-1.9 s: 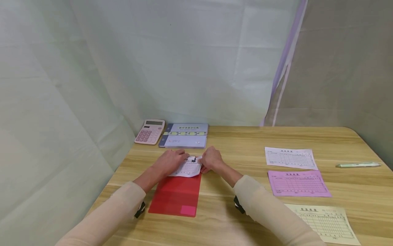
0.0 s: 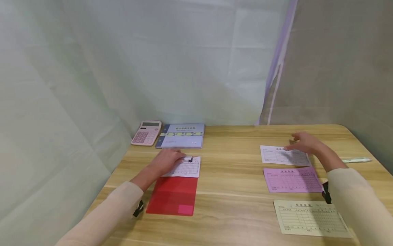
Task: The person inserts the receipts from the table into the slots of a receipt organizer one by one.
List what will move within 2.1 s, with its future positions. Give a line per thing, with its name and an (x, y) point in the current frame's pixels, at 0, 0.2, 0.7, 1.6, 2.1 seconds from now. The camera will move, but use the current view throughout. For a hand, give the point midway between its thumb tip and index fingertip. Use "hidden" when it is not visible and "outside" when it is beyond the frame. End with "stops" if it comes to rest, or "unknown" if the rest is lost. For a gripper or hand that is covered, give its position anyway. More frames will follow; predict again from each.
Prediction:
white receipt: (285, 156) (285, 156) (285, 155) (283, 147) (257, 133)
right hand: (283, 142) (290, 145) (295, 149) (296, 139) (270, 126)

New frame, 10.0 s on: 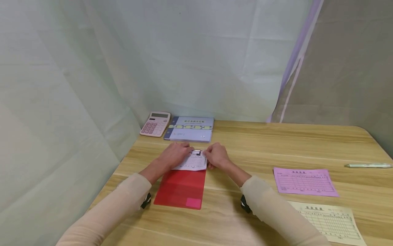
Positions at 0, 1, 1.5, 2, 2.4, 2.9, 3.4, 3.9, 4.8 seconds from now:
right hand: (197, 155) (197, 155) (198, 156) (198, 155) (199, 155) (201, 155) (201, 155) (201, 155) (255, 138)

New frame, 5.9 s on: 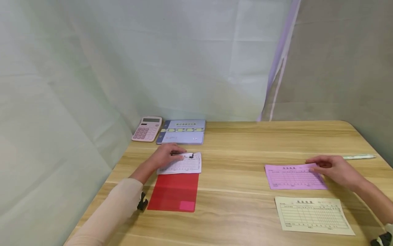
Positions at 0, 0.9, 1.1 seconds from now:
pink receipt: (295, 177) (287, 172) (270, 165)
right hand: (303, 166) (295, 160) (277, 150)

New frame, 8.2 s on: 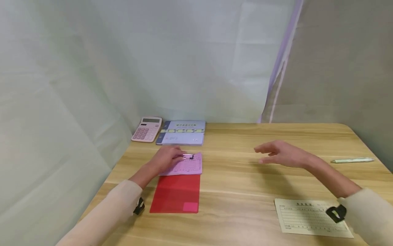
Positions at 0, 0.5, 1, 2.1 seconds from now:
yellow receipt: (312, 217) (312, 217) (312, 217) (292, 191)
right hand: (250, 156) (308, 183) (318, 204) (307, 181)

